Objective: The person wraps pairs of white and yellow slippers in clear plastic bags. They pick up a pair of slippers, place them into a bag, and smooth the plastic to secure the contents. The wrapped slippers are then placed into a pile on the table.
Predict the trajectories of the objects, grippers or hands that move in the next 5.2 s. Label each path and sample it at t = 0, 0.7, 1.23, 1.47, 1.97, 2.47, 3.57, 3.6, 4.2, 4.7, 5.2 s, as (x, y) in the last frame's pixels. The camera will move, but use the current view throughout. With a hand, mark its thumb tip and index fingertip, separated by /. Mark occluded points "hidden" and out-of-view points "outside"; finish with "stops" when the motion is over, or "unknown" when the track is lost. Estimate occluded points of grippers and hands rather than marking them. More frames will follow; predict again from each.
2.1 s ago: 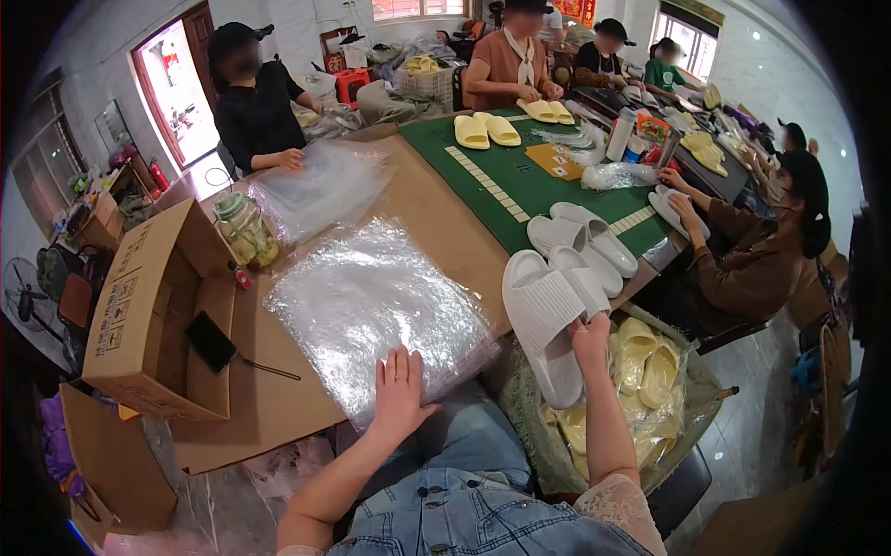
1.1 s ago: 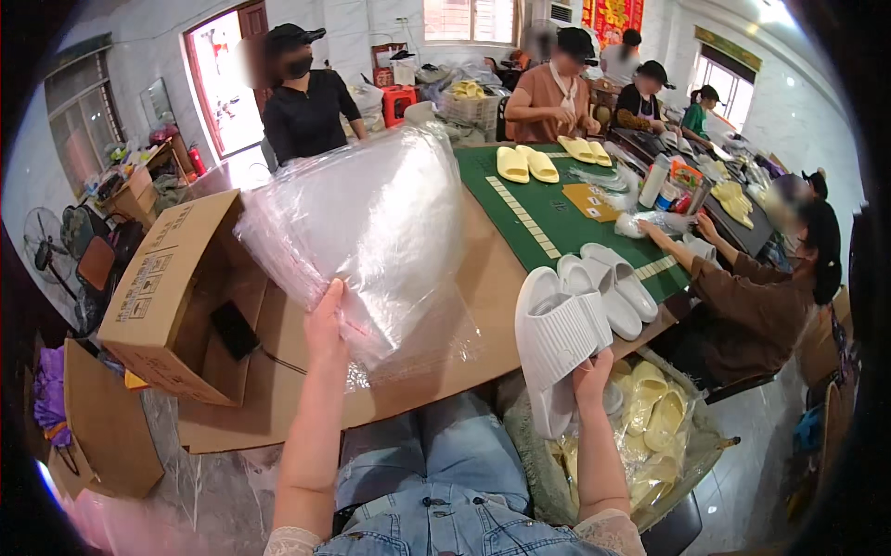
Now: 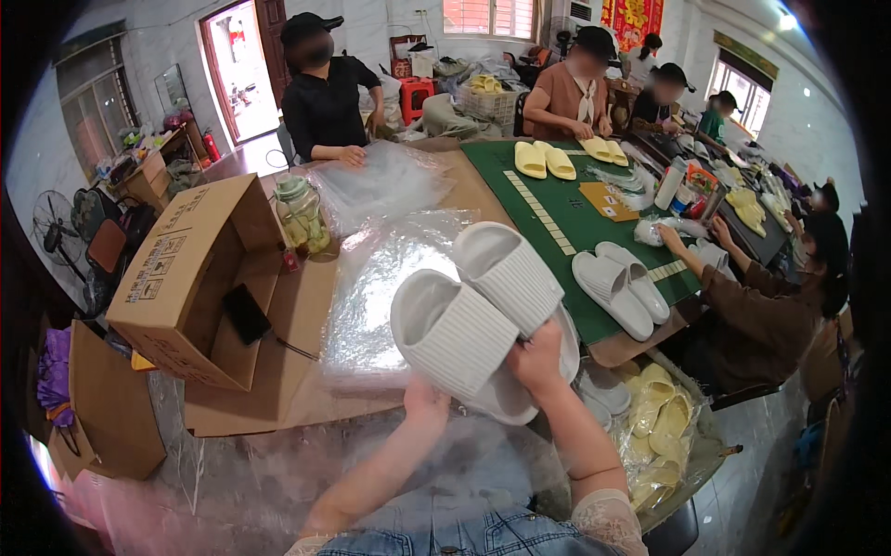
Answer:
pair of white slippers: (484, 320) (454, 303) (461, 303) (461, 303) (461, 303) (461, 300) (476, 299) (479, 299) (541, 318) (551, 369) (513, 417)
stack of clear plastic bags: (404, 466) (400, 440) (404, 447) (389, 319) (387, 343) (387, 342) (397, 331) stops
left hand: (420, 368)/(431, 358) (443, 406)/(431, 389) (451, 402)/(443, 389) (447, 403)/(462, 405) (404, 357)/(403, 321) (413, 350)/(406, 312) (425, 390)/(421, 357) (424, 387)/(420, 357) (444, 383)/(441, 348) (441, 368)/(442, 351) (429, 334)/(436, 332)
right hand: (500, 332)/(506, 304) (454, 306)/(459, 288) (476, 439)/(466, 427) (438, 286)/(445, 300) (444, 264)/(449, 266) (454, 295)/(467, 291) (474, 287)/(485, 285) (476, 286)/(487, 285) (564, 319)/(567, 300) (574, 362)/(575, 343) (524, 429)/(518, 411)

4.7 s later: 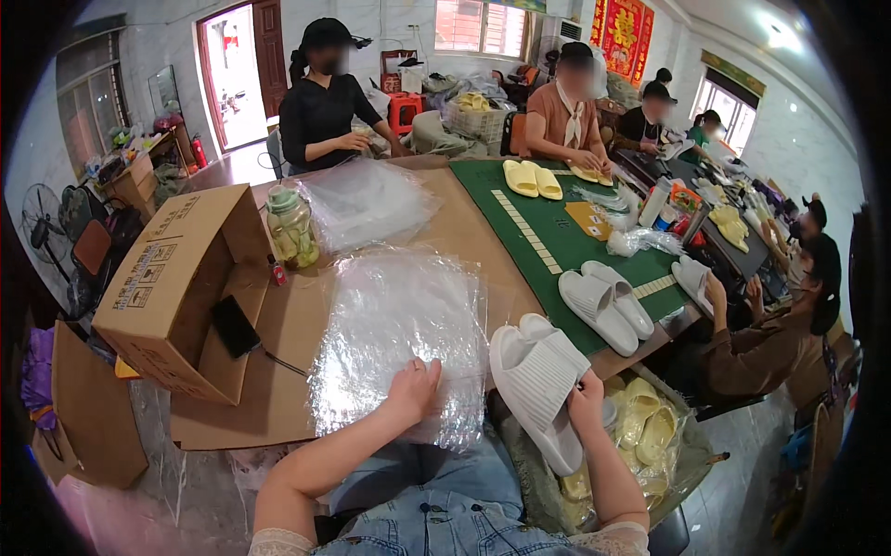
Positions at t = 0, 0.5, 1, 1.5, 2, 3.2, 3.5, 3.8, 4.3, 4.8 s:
pair of white slippers: (540, 385) (505, 432) (499, 413) (504, 409) (489, 407) (431, 346) stops
clear plastic bag: (401, 347) (399, 345) (403, 346) (401, 348) (412, 360) (418, 355) (426, 358) (422, 359) (419, 351) (422, 346)
left hand: (430, 385)/(431, 368) (418, 352)/(425, 349) (436, 370)/(442, 356) (442, 374)/(446, 359) (471, 391)/(471, 368) (475, 431)/(475, 387) (398, 354)/(388, 323) (395, 350)/(386, 322) (385, 348)/(379, 325) (384, 347)/(378, 325)
right hand: (561, 378)/(562, 359) (515, 443)/(508, 426) (495, 419)/(505, 409) (503, 412)/(512, 403) (484, 407)/(496, 404) (439, 363)/(440, 333) (469, 459)/(454, 439) (469, 363)/(471, 366) (427, 339)/(452, 339) (430, 337)/(450, 330)

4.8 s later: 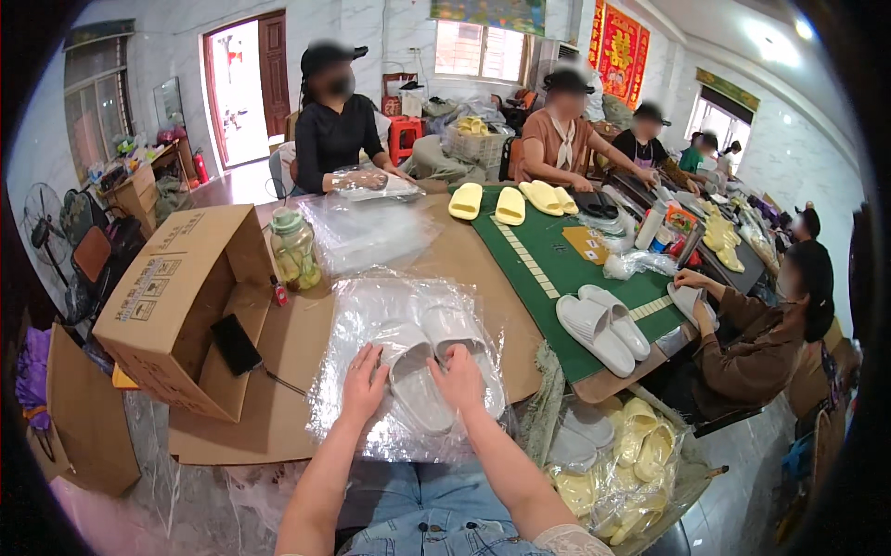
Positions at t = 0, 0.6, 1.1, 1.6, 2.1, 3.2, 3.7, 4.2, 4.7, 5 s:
pair of white slippers: (436, 366) (444, 373) (526, 424) (631, 444) (623, 448) stops
pair of white slippers: (601, 327) (601, 327) (601, 327) (601, 327) (601, 327) (584, 345) (584, 353) stops
clear plastic bag: (422, 368) (441, 375) (537, 423) (633, 445) (624, 451) stops
left hand: (385, 369)/(379, 347) (361, 357)/(360, 346) (365, 360)/(363, 349) (369, 364)/(363, 348) (373, 369)/(368, 351) (391, 424)/(386, 388) (439, 418)/(429, 381) (424, 398)/(426, 385) (409, 382)/(415, 377) (385, 357)/(404, 349)
right hand: (430, 360)/(450, 354) (428, 354)/(438, 353) (548, 416)/(556, 413) (618, 466)/(656, 438) (593, 495)/(630, 459) (589, 340)/(601, 340) (587, 347)/(603, 348) (586, 346)/(602, 348) (585, 347)/(601, 347) (582, 353)/(603, 346)

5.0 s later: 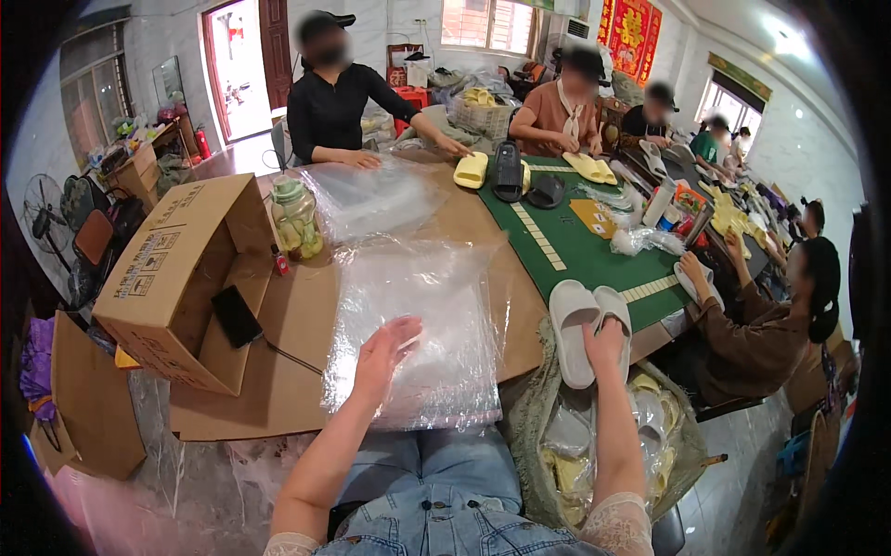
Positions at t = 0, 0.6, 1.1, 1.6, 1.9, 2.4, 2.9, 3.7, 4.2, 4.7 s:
pair of white slippers: (589, 331) (589, 334) (589, 334) (581, 335) (568, 339) (563, 362) (500, 406) (448, 361) (438, 338) (442, 338)
stack of clear plastic bags: (415, 331) (419, 311) (410, 325) (411, 333) stops
clear plastic bag: hidden hidden hidden hidden hidden (412, 339) (409, 335) (425, 349) stops
left hand: (386, 327)/(406, 319) (382, 365)/(399, 350) (421, 369)/(413, 337) (434, 388)/(405, 359) (434, 407)/(428, 364) (419, 379)/(423, 365) (427, 374)/(432, 351) (451, 398)/(468, 372) (432, 419)/(449, 393) (396, 349)/(379, 319)
right hand: (587, 328)/(608, 322) (463, 307)/(463, 304) (450, 305)/(485, 263) (582, 331)/(606, 324) (562, 326)/(581, 332) (575, 358)/(577, 343) (505, 406)/(507, 393) (445, 368)/(453, 367) (430, 327)/(445, 323) (451, 434)/(453, 439)

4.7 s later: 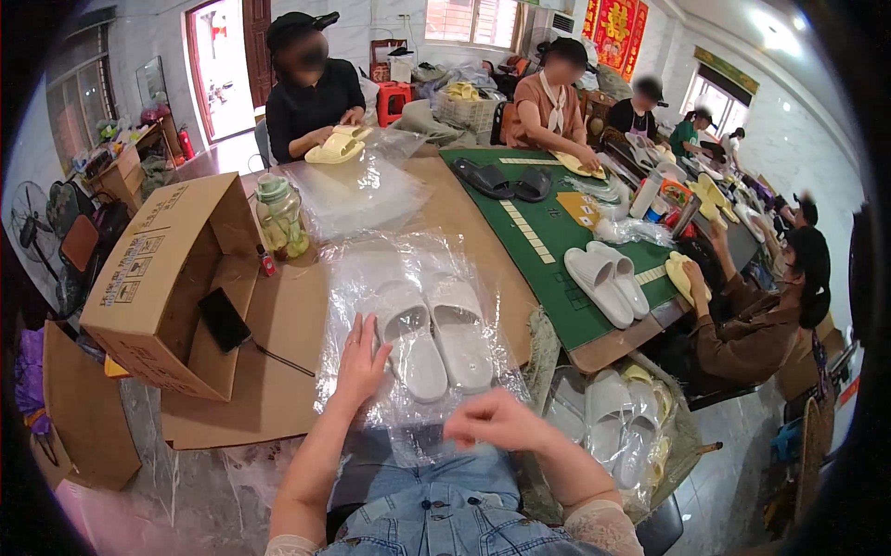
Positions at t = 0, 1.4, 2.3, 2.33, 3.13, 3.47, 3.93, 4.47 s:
pair of white slippers: (434, 335) (617, 417) (633, 429) stops
pair of white slippers: (606, 282) (606, 282) (606, 282) (606, 282) (605, 284) (584, 305) (567, 325) (571, 326)
clear plastic bag: (422, 345) (617, 418) (628, 425) (630, 423) (633, 432) stops
left hand: (388, 347)/(370, 317) (374, 344)/(364, 322) (374, 347)/(364, 324) (375, 348)/(364, 324) (392, 372)/(387, 342) (411, 392)/(399, 352) (435, 385)/(424, 347) (420, 368)/(418, 359)
right hand: (449, 433)/(451, 437) (633, 413)/(641, 418) (651, 406)/(659, 411) (649, 398)/(656, 403) (600, 283)/(617, 271) (589, 300)/(602, 304) (566, 317)/(587, 319) (568, 316)/(588, 319)

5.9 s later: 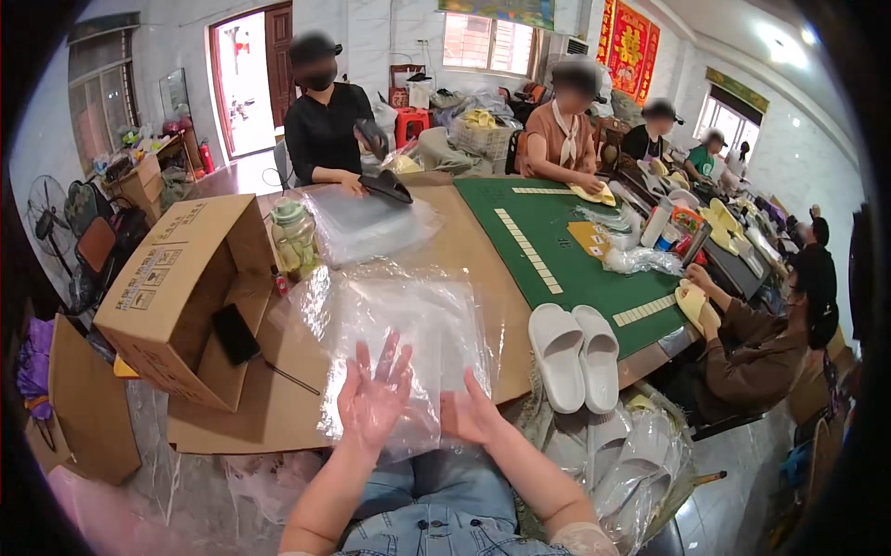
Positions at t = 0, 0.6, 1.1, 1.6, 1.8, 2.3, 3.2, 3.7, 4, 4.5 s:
left hand: (349, 364)/(357, 343) (340, 399)/(357, 373) (408, 395)/(402, 361) (409, 391)/(391, 355) (408, 389)/(389, 354) (409, 390)/(382, 351) (405, 390)/(371, 345) (405, 390)/(370, 339) stops
right hand: (467, 371)/(424, 385) (473, 351)/(477, 336) (444, 328)/(482, 293) (480, 334)/(502, 302) (531, 344)/(547, 323) (561, 355)/(577, 351) stops

